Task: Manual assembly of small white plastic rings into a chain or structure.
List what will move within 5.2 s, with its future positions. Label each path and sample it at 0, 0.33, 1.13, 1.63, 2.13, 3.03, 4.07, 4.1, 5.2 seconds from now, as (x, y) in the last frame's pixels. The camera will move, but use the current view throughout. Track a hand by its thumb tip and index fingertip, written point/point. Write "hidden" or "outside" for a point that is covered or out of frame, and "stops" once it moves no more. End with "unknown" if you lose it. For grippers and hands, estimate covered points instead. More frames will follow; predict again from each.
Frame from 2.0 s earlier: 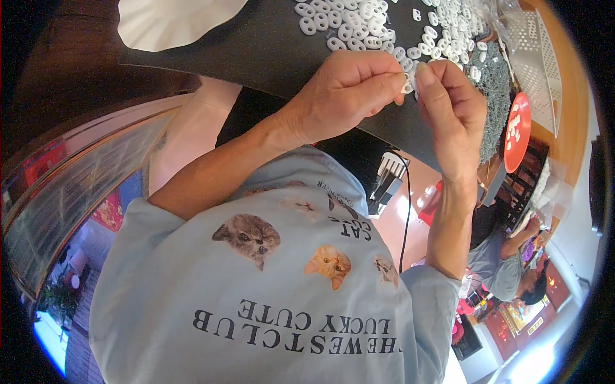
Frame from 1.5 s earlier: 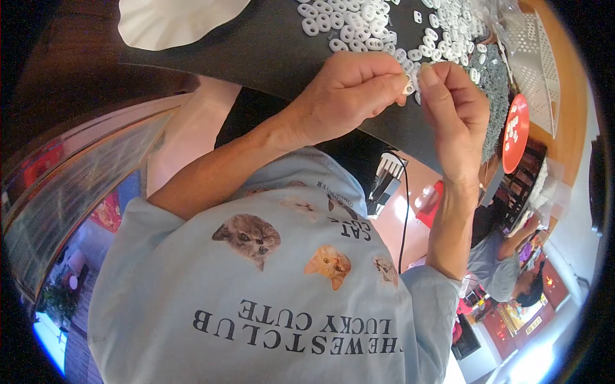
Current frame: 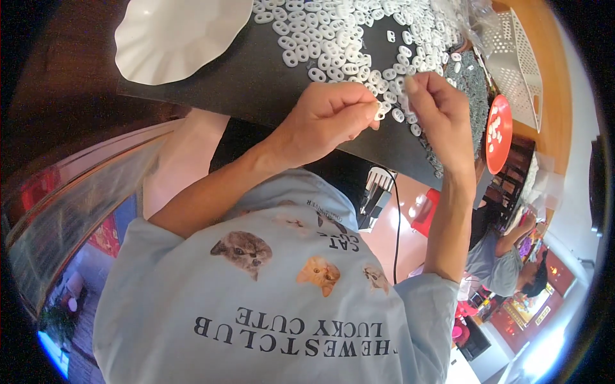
white oval two-hole plastic ring: (379, 113) (379, 105) (373, 62) (420, 76) (432, 84) (452, 98) (448, 97) (448, 97) (441, 89)
thin needle-like tool: hidden hidden hidden (493, 193) (477, 171) (488, 148) (473, 122) (472, 122) (465, 117)
left hand: (375, 108)/(373, 127) (375, 102)/(374, 122) (382, 50)/(372, 60) (421, 84)/(414, 76) (419, 95)/(409, 101) (449, 91)/(443, 102) (446, 92)/(439, 106) (445, 92)/(439, 106) (437, 82)/(438, 99)
right hand: (408, 83)/(406, 93) (418, 66)/(412, 78) (434, 77)/(427, 90) (428, 82)/(416, 84) (477, 171)/(480, 169) (467, 142)/(471, 136) (458, 119)/(460, 124) (458, 119)/(459, 123) (451, 111)/(454, 121)

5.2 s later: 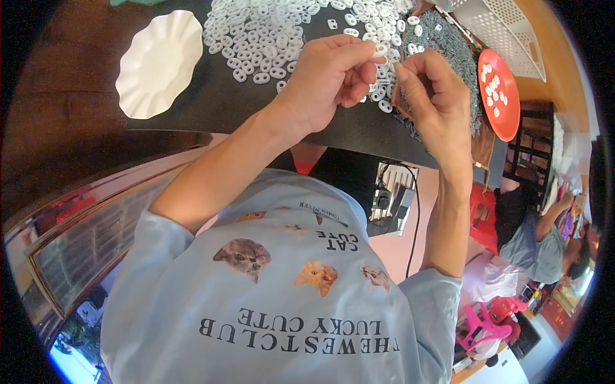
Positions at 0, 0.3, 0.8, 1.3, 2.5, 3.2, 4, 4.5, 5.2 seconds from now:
white oval two-hole plastic ring: (380, 51) (383, 56) (384, 55) (382, 49) (380, 12) (396, 19) (408, 41) (395, 42) (382, 37)
thin needle-like tool: (392, 62) (392, 63) (392, 61) (390, 58) (391, 28) (404, 28) (417, 47) (406, 40) (427, 62)
left hand: (371, 45)/(382, 63) (376, 50)/(382, 67) (378, 51)/(376, 71) (376, 44)/(374, 67) (372, 4)/(375, 19) (389, 13)/(387, 28) (402, 37)/(402, 49) (384, 35)/(383, 53) (375, 35)/(371, 53)
right hand: (401, 70)/(411, 80) (402, 65)/(410, 74) (399, 68)/(404, 76) (401, 63)/(407, 69) (398, 36)/(400, 43) (416, 36)/(415, 38) (425, 51)/(424, 54) (411, 39)/(413, 52) (440, 70)/(439, 74)

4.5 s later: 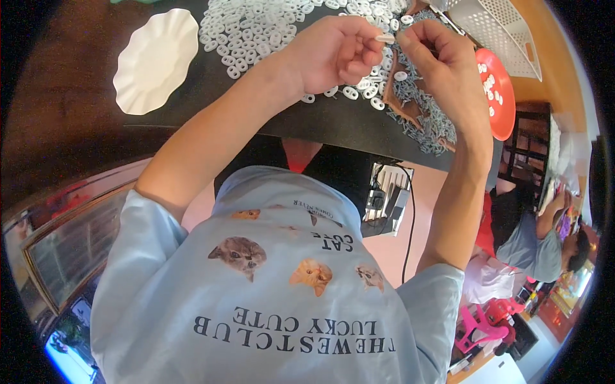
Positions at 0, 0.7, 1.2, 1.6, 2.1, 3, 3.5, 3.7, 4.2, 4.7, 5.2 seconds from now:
white oval two-hole plastic ring: (385, 38) (371, 33) (380, 66) (369, 77) (343, 94) hidden hidden hidden hidden (330, 106) hidden
thin needle-like tool: (396, 36) (417, 58) (476, 134) (471, 140) hidden hidden hidden hidden hidden hidden hidden
small white two-hole plastic insert: hidden hidden hidden (316, 40) (316, 40) (316, 40) (318, 39) (301, 56) hidden hidden hidden
left hand: (375, 32)/(374, 49) (365, 32)/(361, 49) (369, 60)/(358, 79) (362, 74)/(362, 91) (341, 104)/(342, 110) (304, 98)/(310, 96) (303, 99)/(308, 95) (286, 61)/(301, 110) (317, 86)/(321, 108) (328, 122)/(334, 116) (318, 94)/(321, 98)
right hand: (402, 35)/(404, 48) (431, 65)/(430, 70) (483, 144)/(485, 136) (481, 137)/(484, 129) (369, 91)/(372, 99) (331, 34)/(329, 25) (322, 36)/(323, 27) (313, 58)/(318, 51) (324, 111)/(327, 100) (343, 107)/(349, 109) (345, 55)/(347, 49)

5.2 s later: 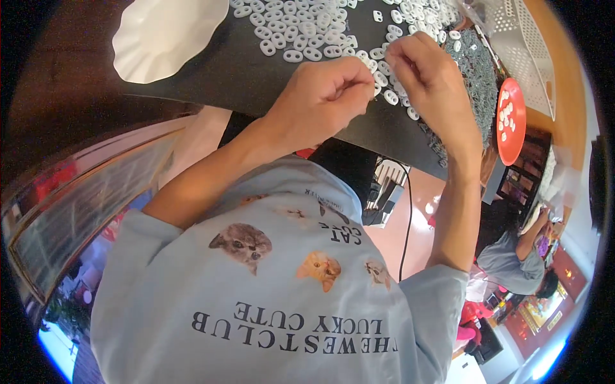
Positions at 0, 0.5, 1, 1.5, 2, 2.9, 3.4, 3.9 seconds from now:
small white two-hole plastic insert: hidden hidden hidden hidden hidden (379, 48) (390, 52) (371, 74)
left hand: (367, 96)/(367, 100) (355, 84)/(356, 89) (352, 86)/(354, 89) (356, 92)/(357, 92) (353, 91)/(354, 95) (371, 47)/(367, 39) (361, 44)/(358, 32) (362, 89)/(356, 90)
right hand: (398, 59)/(400, 53) (389, 84)/(392, 72) (393, 64)/(396, 53) (387, 49)/(382, 34) (376, 56)/(380, 47) (389, 56)/(391, 49) (394, 62)/(393, 60) (379, 80)/(381, 80)

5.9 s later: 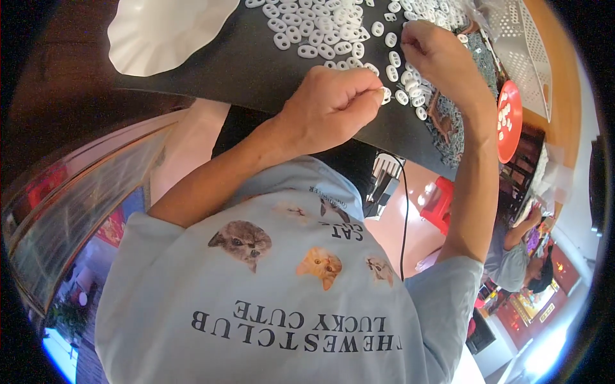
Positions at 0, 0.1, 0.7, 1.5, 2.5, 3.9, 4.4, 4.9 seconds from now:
small white two-hole plastic insert: (384, 94) (385, 94) (384, 93) (376, 85) (363, 103) (364, 87) (375, 89) (380, 97)
left hand: (377, 97)/(371, 106) (377, 97)/(371, 106) (376, 97)/(372, 104) (370, 80)/(375, 95) (354, 99)/(365, 115) (355, 79)/(372, 84) (367, 87)/(371, 99) (375, 97)/(369, 107)
right hand: (409, 43)/(412, 39) (409, 41)/(412, 36) (407, 48)/(412, 45) (389, 78)/(390, 76) (391, 70)/(394, 63) (384, 81)/(383, 69) (399, 85)/(397, 85) (390, 88)/(392, 95)

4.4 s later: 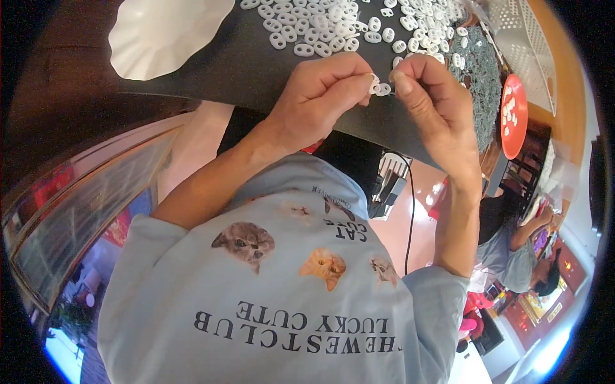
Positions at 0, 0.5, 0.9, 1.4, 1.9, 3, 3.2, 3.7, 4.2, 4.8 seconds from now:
small white two-hole plastic insert: (374, 85) (380, 93) (376, 90) (375, 91) (379, 98) (371, 83) (366, 79) (367, 96) (370, 106) (375, 98)
white oval two-hole plastic ring: hidden hidden hidden hidden hidden (379, 82) (374, 78) (385, 93) (385, 101) (387, 94)
left hand: (366, 83)/(370, 96) (374, 93)/(369, 104) (372, 88)/(365, 100) (369, 90)/(364, 104) (374, 98)/(365, 107) (362, 81)/(366, 98) (353, 71)/(364, 88) (361, 89)/(358, 109) (364, 101)/(359, 117) (370, 93)/(363, 111)
right hand: (397, 80)/(397, 81) (389, 83)/(392, 91) (379, 79)/(383, 91) (381, 86)/(384, 94) (410, 47)/(411, 47) (378, 66)/(378, 60) (377, 83)/(371, 73) (394, 82)/(386, 88) (390, 96)/(387, 99) (394, 83)/(384, 96)

